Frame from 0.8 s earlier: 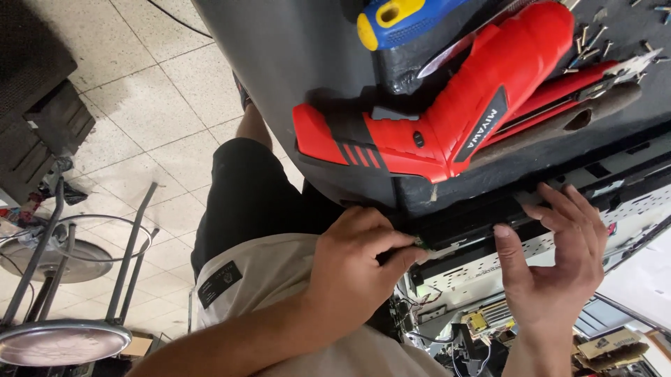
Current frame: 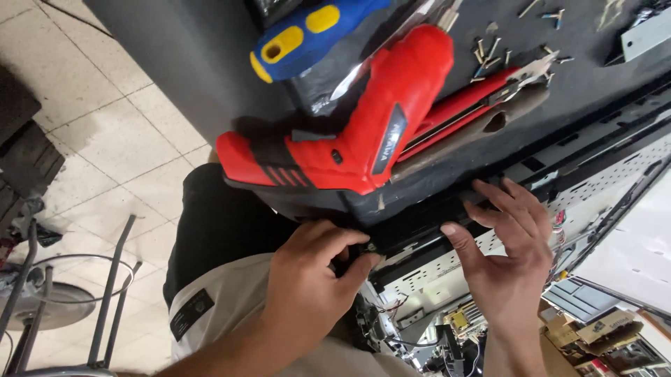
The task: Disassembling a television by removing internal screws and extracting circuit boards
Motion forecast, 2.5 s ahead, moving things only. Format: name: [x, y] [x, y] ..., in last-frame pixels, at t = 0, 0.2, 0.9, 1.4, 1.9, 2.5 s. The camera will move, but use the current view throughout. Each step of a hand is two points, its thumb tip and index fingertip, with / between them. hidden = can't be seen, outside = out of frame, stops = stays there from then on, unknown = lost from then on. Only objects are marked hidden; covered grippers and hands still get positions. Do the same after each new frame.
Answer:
left hand: [377, 254]/[364, 242] [377, 254]/[368, 242] [377, 254]/[370, 243] [377, 256]/[372, 245] [396, 253]/[383, 240] [401, 248]/[375, 247]
right hand: [442, 228]/[465, 208] [451, 226]/[465, 213] [451, 225]/[466, 214] [448, 233]/[469, 216] [456, 225]/[465, 207] [508, 219]/[512, 207]

